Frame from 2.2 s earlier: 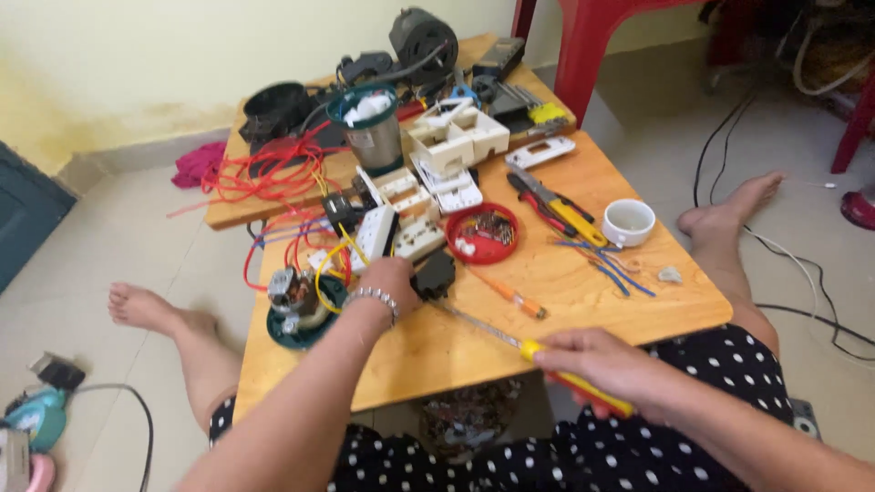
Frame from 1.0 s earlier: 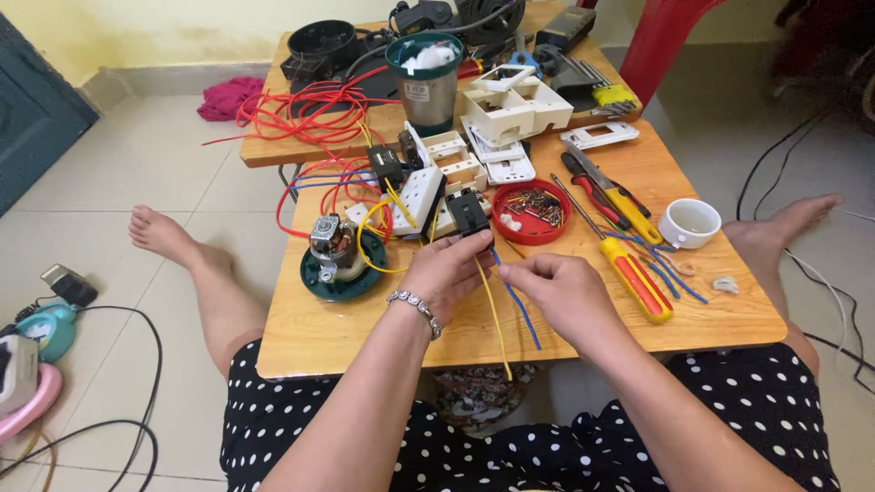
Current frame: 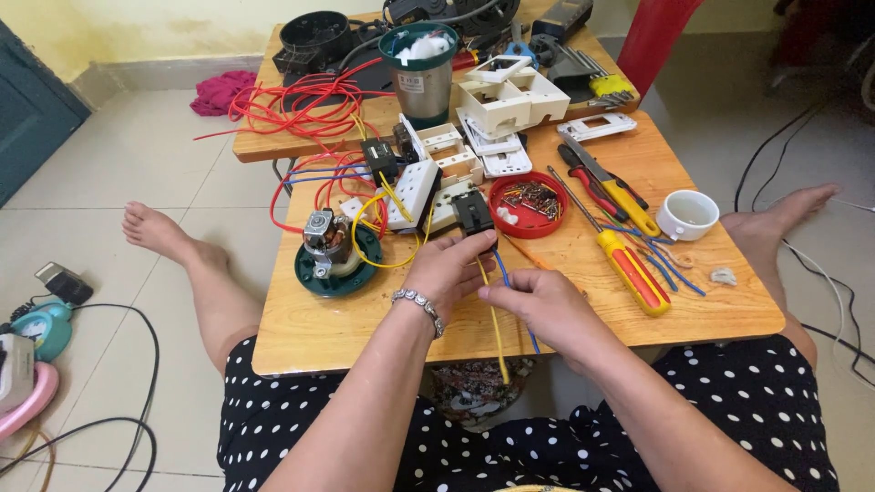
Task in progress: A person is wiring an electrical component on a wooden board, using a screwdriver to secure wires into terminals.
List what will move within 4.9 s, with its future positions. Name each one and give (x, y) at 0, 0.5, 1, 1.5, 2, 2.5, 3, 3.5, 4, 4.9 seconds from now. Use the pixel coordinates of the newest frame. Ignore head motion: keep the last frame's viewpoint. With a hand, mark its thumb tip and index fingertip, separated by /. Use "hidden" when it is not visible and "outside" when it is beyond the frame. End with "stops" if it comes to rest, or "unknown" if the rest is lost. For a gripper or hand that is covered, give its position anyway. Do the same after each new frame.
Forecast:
black circuit breaker with attached wires: (472, 213) (473, 216) (474, 212) (474, 213) (480, 219) (486, 223) (486, 225) (500, 242) (521, 278) (462, 228)
left hand: (495, 234)/(474, 241) (493, 235)/(472, 244) (497, 228)/(474, 240) (498, 236)/(478, 242) (501, 241)/(482, 248) (505, 247)/(486, 252) (504, 248)/(486, 252) (492, 273)/(487, 254) (497, 271)/(505, 237) (461, 220)/(458, 231)
right hand: (487, 298)/(494, 311) (499, 282)/(495, 301) (493, 278)/(493, 299) (496, 276)/(491, 302) (503, 278)/(504, 292) (507, 281)/(505, 294) (496, 279)/(497, 294) (528, 267)/(543, 233) (519, 305)/(519, 263) (599, 257)/(611, 236)

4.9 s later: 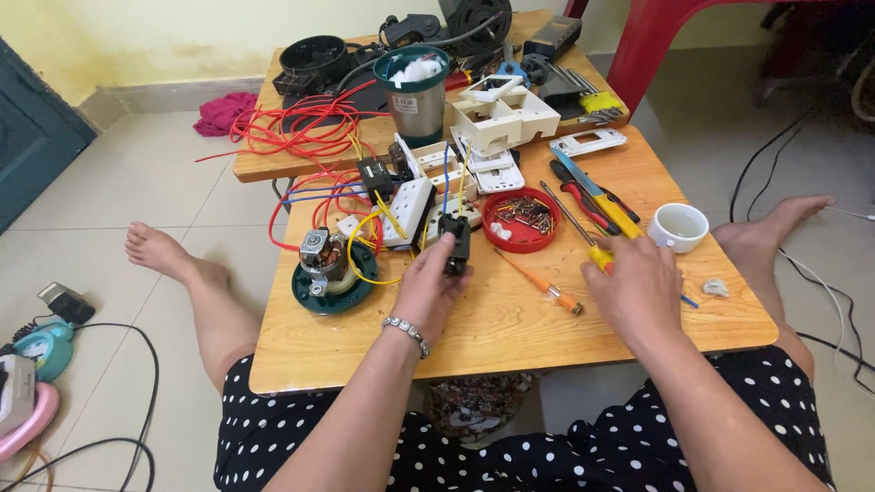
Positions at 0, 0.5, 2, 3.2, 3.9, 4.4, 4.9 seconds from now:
small orange tester screwdriver: (539, 283) (525, 277) (470, 299) (476, 288) stops
left hand: (452, 234)/(450, 245) (424, 230)/(446, 247) (432, 240)/(448, 246) (437, 245)/(442, 231) stops
right hand: (591, 268)/(602, 247) (540, 295)/(540, 285) (493, 291)/(487, 308) (488, 314)/(492, 298) (497, 309)/(492, 305) (497, 314)/(498, 296) (506, 296)/(502, 321)

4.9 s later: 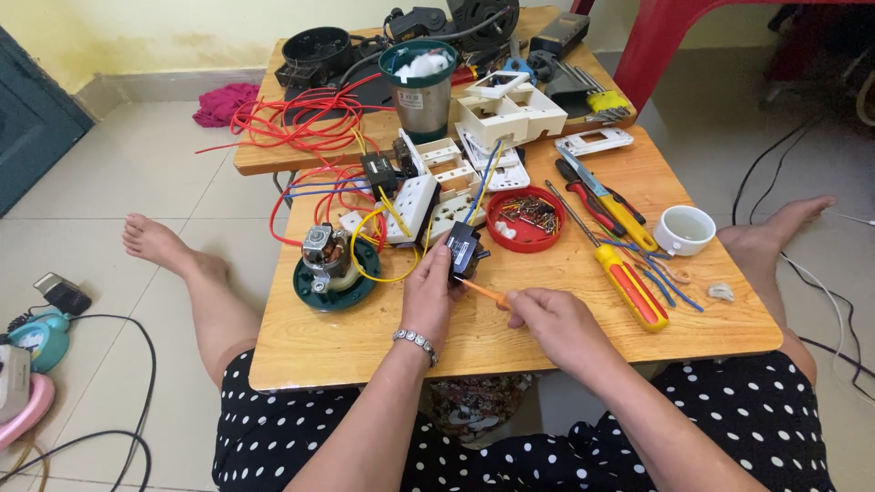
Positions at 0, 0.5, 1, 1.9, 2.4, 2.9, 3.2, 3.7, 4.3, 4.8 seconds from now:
black circuit breaker with attached wires: (463, 250) (462, 250) (464, 251) (461, 250) (463, 250) (444, 247) (448, 248) (462, 250) stops
left hand: (444, 248)/(447, 230) (442, 248)/(445, 230) (444, 248)/(446, 231) (441, 246)/(445, 230) (444, 248)/(445, 230) (417, 248)/(440, 248) (420, 245)/(441, 252) (442, 247)/(451, 237) (450, 248)/(459, 238) (443, 247)/(455, 242)
right hand: (511, 298)/(506, 323) (507, 312)/(503, 306) (501, 316)/(503, 295) (501, 314)/(499, 296) (505, 311)/(505, 295) (516, 302)/(514, 293) (510, 303)/(504, 300) (509, 297)/(508, 318) (508, 295)/(507, 312) (512, 302)/(505, 305)

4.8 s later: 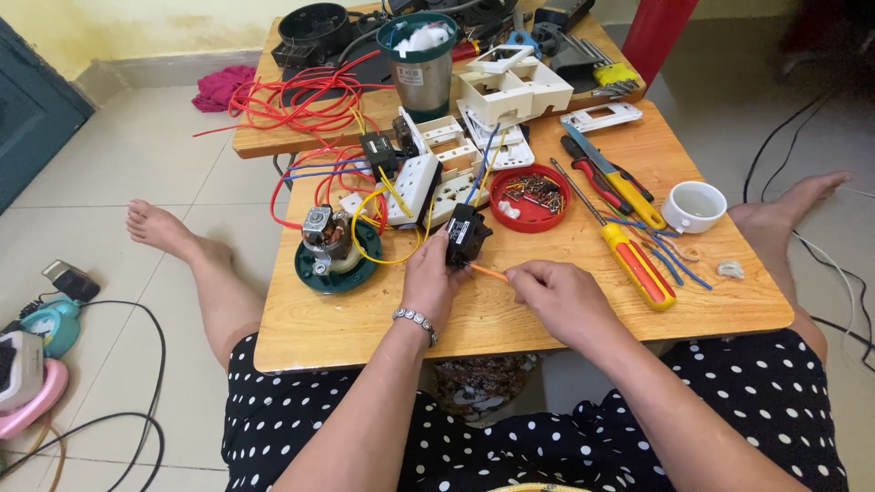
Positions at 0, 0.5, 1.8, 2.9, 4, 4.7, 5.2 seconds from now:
small orange tester screwdriver: (496, 275) (504, 273) (501, 269) (500, 274) (499, 271) (498, 273) (522, 272)
left hand: (445, 229)/(458, 223) (436, 230)/(453, 230) (427, 229)/(444, 235) (441, 228)/(455, 222) (442, 228)/(453, 220) stops
right hand: (514, 282)/(508, 287) (509, 285)/(503, 269) (513, 281)/(510, 270) (509, 290)/(510, 276) (514, 283)/(507, 269) (512, 281)/(508, 275) (530, 285)/(527, 270)

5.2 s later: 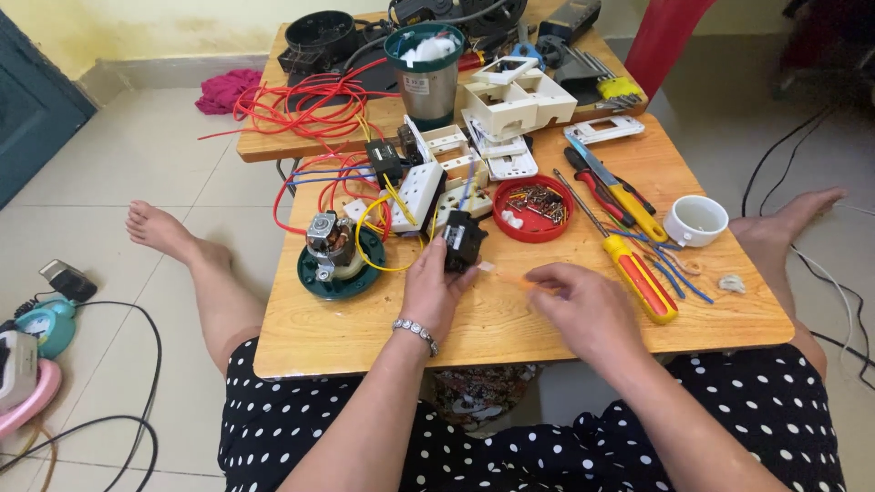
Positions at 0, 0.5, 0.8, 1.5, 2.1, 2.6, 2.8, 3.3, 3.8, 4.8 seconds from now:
small orange tester screwdriver: (525, 284) (574, 275) stops
short blue and yellow-green wire pieces: (644, 241) (644, 241) (644, 241) (648, 246) (662, 249) (658, 244) (647, 244) (648, 245) (634, 243) (628, 242)
right hand: (533, 298)/(530, 282) (598, 268)/(595, 258) (691, 268)/(688, 264) (673, 261)/(664, 248) (701, 267)/(705, 276) (686, 262)/(681, 260) (663, 255)/(655, 248) (677, 263)/(673, 257) (646, 254)/(647, 253) (642, 252)/(651, 260)

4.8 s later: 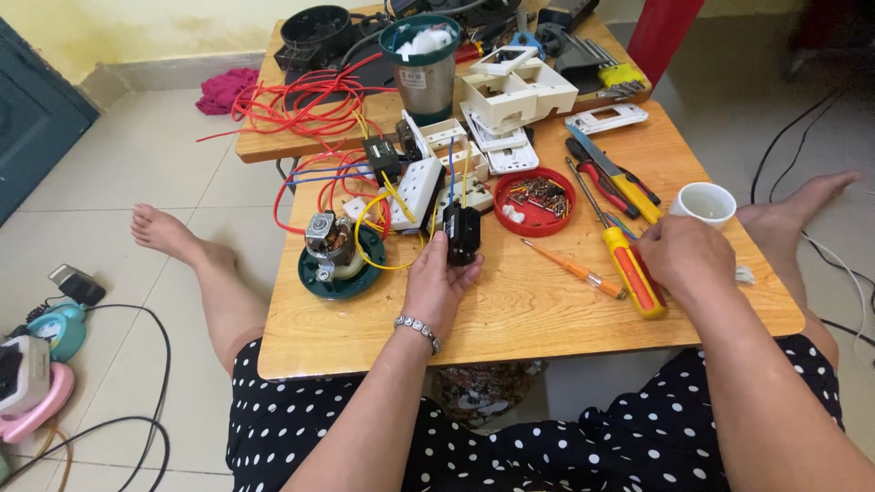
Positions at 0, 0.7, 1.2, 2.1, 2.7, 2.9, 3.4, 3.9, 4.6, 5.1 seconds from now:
black circuit breaker with attached wires: (462, 232) (463, 231) (458, 230) (471, 231) (473, 229) (474, 229) (479, 230) (483, 231) (477, 237) (482, 238)
short blue and yellow-green wire pieces: (630, 234) (638, 206) (499, 280) (510, 293) (513, 289) (513, 289) (517, 287) (518, 286) (670, 236) (673, 241)
left hand: (438, 235)/(461, 235) (440, 233)/(462, 235) (433, 229)/(455, 232) (450, 229)/(483, 231) (453, 230)/(482, 232) (455, 231)/(481, 234) (463, 233)/(482, 240) (468, 233)/(482, 241) (461, 235)/(484, 235) (470, 235)/(488, 237)
right hand: (645, 243)/(654, 251) (639, 221)/(626, 215) (503, 301)/(502, 291) (499, 311)/(515, 307) (496, 309)/(519, 305) (495, 310)/(518, 304) (498, 305)/(518, 296) (498, 307)/(501, 293) (654, 256)/(653, 258) (681, 259)/(691, 263)

